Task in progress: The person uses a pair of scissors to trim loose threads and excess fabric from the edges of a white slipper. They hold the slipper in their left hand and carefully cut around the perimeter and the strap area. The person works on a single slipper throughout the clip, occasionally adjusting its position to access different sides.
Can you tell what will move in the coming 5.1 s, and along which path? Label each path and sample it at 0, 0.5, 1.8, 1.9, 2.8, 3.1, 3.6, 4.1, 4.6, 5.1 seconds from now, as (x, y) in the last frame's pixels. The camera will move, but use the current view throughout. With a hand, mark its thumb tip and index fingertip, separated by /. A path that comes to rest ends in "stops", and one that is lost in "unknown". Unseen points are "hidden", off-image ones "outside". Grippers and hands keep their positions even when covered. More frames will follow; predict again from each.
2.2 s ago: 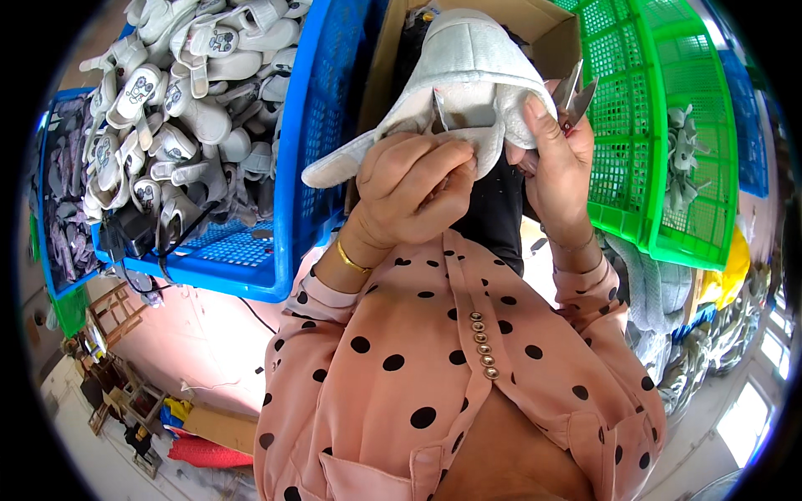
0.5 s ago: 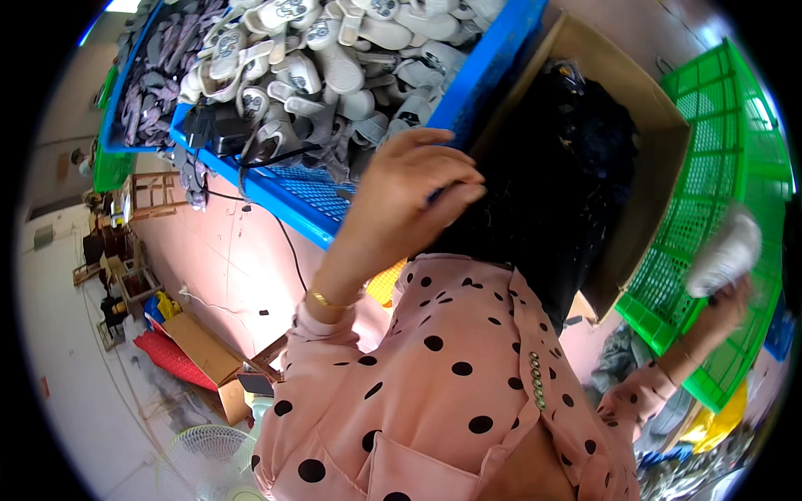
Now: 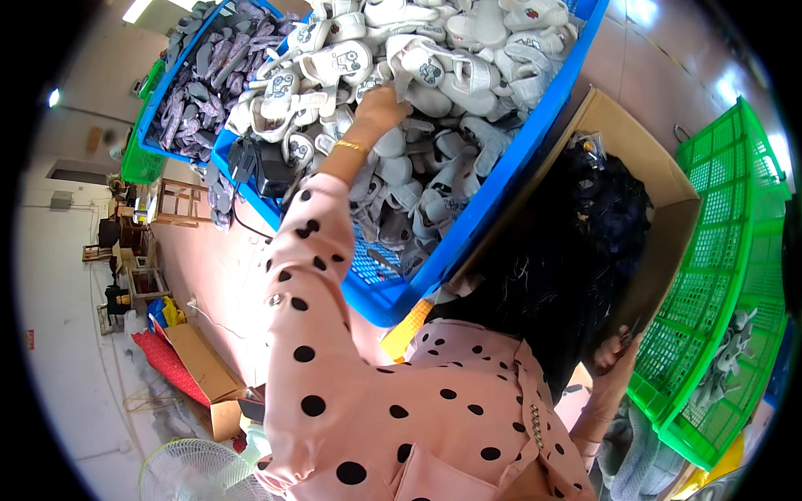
white slipper with strap: (424, 63) (444, 68) (554, 340) (553, 345) (553, 347) (553, 340) (556, 334) (548, 336) stops
small metal thread scissors: (628, 336) (618, 327) (585, 354) (584, 359) (582, 356) (578, 347) (573, 348) (568, 346) (564, 333) (563, 331)
left hand: (410, 105)/(393, 89) (429, 75)/(422, 76) outside (511, 465)/(515, 468) (555, 331)/(566, 331) (561, 322)/(566, 317) (556, 335)/(575, 314) (549, 342)/(566, 318) (546, 335)/(564, 317) (547, 333)/(564, 315)
right hand: (640, 335)/(623, 329) (611, 323)/(596, 329) (571, 349)/(565, 370) (570, 354)/(564, 373) (566, 353)/(560, 373) (563, 343)/(554, 358) (561, 346)/(545, 355) (560, 351)/(573, 359) (554, 340)/(574, 343) (557, 335)/(573, 339)

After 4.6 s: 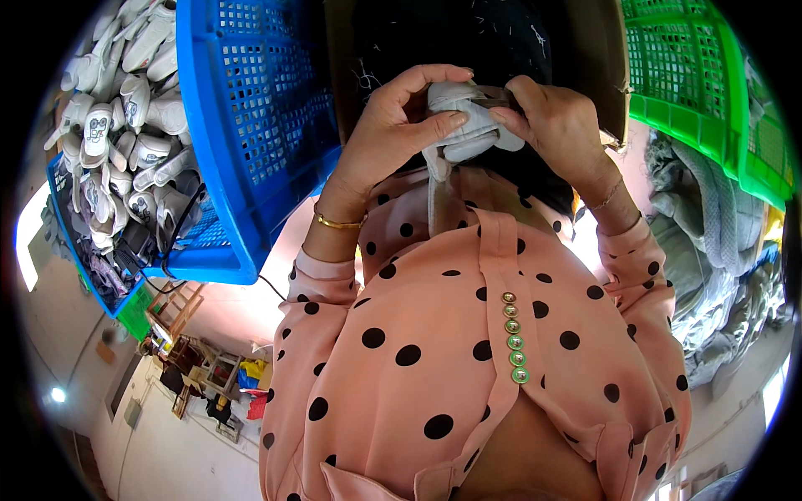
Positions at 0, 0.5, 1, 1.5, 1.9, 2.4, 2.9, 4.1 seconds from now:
white slipper with strap: (466, 123) (466, 121) (473, 124) (483, 124) (485, 124) (486, 122) (485, 121) (479, 125)
small metal thread scissors: (495, 98) (492, 96) (502, 101) (510, 103) (513, 102) (516, 101) (507, 98) (507, 103)
left hand: (464, 120)/(470, 79) (462, 116)/(467, 76) (475, 122)/(476, 78) (486, 129)/(488, 82) (487, 128)/(490, 82) (489, 127)/(490, 81) (486, 125)/(489, 79) (474, 81)/(481, 79)
right hand: (488, 116)/(522, 102) (489, 108)/(517, 97) (495, 117)/(537, 117) (508, 119)/(551, 123) (511, 119)/(554, 121) (510, 118)/(556, 121) (500, 112)/(534, 120) (504, 113)/(536, 119)

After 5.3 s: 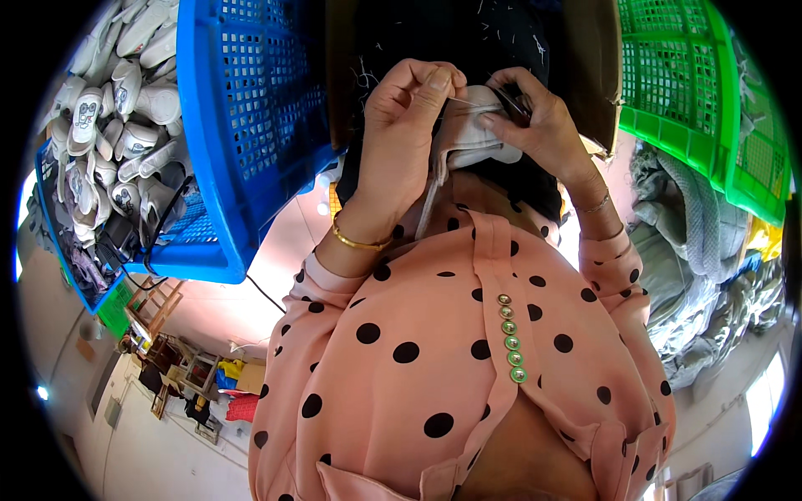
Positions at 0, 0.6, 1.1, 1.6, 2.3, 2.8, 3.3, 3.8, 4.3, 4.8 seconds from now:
white slipper with strap: (474, 130) (477, 131) (479, 135) (472, 133) (478, 138) (489, 151) (481, 144) (485, 150) stops
small metal thread scissors: (513, 103) (515, 103) (525, 109) (515, 106) (527, 116) (527, 116) (529, 117) (535, 128) stops
left hand: (452, 80)/(463, 89) (452, 100)/(458, 112) (461, 127)/(457, 113) (442, 112)/(446, 116) (340, 116)/(347, 86) (488, 136)/(496, 117) (391, 75)/(385, 61) (463, 131)/(467, 127) (461, 123)/(461, 110) (467, 137)/(467, 132)
right hand: (479, 120)/(492, 84) (479, 117)/(493, 83) (484, 128)/(496, 92) (482, 133)/(478, 90) (493, 134)/(490, 96) (493, 141)/(490, 99) (498, 147)/(491, 104) (500, 145)/(505, 109) stops

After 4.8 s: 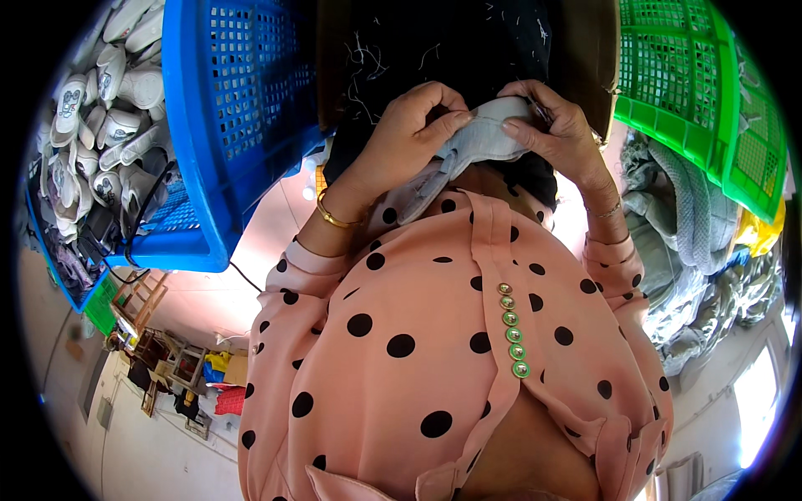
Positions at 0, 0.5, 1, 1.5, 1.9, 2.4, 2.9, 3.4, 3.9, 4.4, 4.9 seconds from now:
white slipper with strap: (484, 133) (483, 133) (489, 140) (508, 149) (514, 158) (491, 149) (474, 148) (454, 200) (445, 208) stops
small metal thread scissors: (539, 110) (536, 113) (540, 118) (550, 135) (539, 142) (525, 115) (562, 109) (516, 136) (492, 170) (484, 166) (481, 170)
left hand: (465, 117)/(464, 112) (447, 134)/(451, 122) (475, 99)/(473, 114) (510, 105)/(498, 137) (511, 105)/(503, 139) (453, 106)/(458, 91) (451, 127)/(451, 128) (462, 149)/(455, 163) (449, 139)/(448, 161) (455, 142)/(452, 163) (456, 139)/(452, 163)
right hand: (501, 128)/(502, 95) (502, 124)/(503, 92) (504, 131)/(507, 97) (521, 138)/(534, 111) (531, 149)/(567, 147) (519, 125)/(552, 124) (522, 115)/(536, 93) (480, 164)/(473, 150) (484, 192)/(529, 170) (489, 183)/(532, 172) (491, 184)/(530, 172)

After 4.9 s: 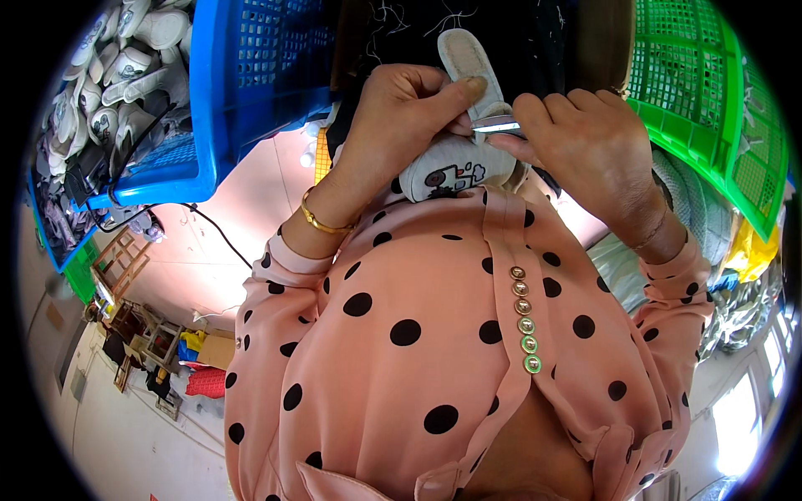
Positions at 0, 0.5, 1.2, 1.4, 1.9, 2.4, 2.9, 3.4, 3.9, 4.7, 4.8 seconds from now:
white slipper with strap: (461, 160) (462, 162) (466, 162) (467, 163) (469, 153) (470, 144) (488, 121) (470, 103) stops
small metal thread scissors: (500, 124) (502, 118) (497, 121) (499, 122) (528, 73) (532, 64) (532, 50) (485, 48) (469, 45) (467, 22) (489, 25)
left hand: (480, 87)/(471, 115) (483, 87)/(473, 115) (486, 88)/(475, 118) (487, 87)/(478, 118) (488, 106)/(478, 115) (444, 65)/(444, 63) (475, 75)/(469, 73) (443, 54)/(440, 51) (437, 53)/(433, 54) (431, 64)/(429, 68) (432, 61)/(430, 65)
right hand: (508, 141)/(550, 130) (513, 138)/(554, 130) (525, 121)/(556, 121) (516, 128)/(554, 121) (495, 94)/(489, 89) (502, 79)/(486, 86) (504, 57)/(496, 58) (480, 66)/(522, 48) (479, 55)/(509, 37) (462, 43)/(500, 22) (469, 48)/(512, 28)

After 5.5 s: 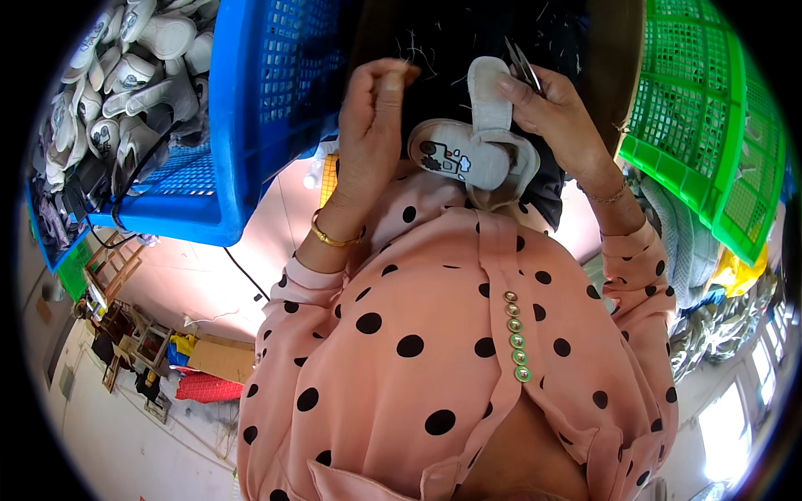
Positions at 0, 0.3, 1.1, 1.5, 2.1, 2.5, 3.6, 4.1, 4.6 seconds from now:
white slipper with strap: (476, 155) (484, 159) (474, 174) (471, 177) (470, 187) stops
small metal thread scissors: (524, 69) (537, 74) (517, 119) (514, 121) (520, 125) (509, 132) (503, 134) (505, 135) (514, 132)
left hand: (402, 77)/(413, 77) (483, 88)/(482, 105) (479, 90)/(481, 106) (470, 89)/(478, 105) (456, 100)/(468, 119) (459, 99)/(470, 116) (464, 100)/(472, 120) (456, 101)/(472, 107) (461, 105)/(475, 114)
right hand: (500, 82)/(486, 91) (506, 86)/(502, 84) (500, 137)/(554, 132) (493, 138)/(546, 131) (488, 140)/(522, 143) (491, 150)/(543, 144) (494, 151)/(548, 150) (497, 154)/(546, 155) (502, 144)/(547, 145)

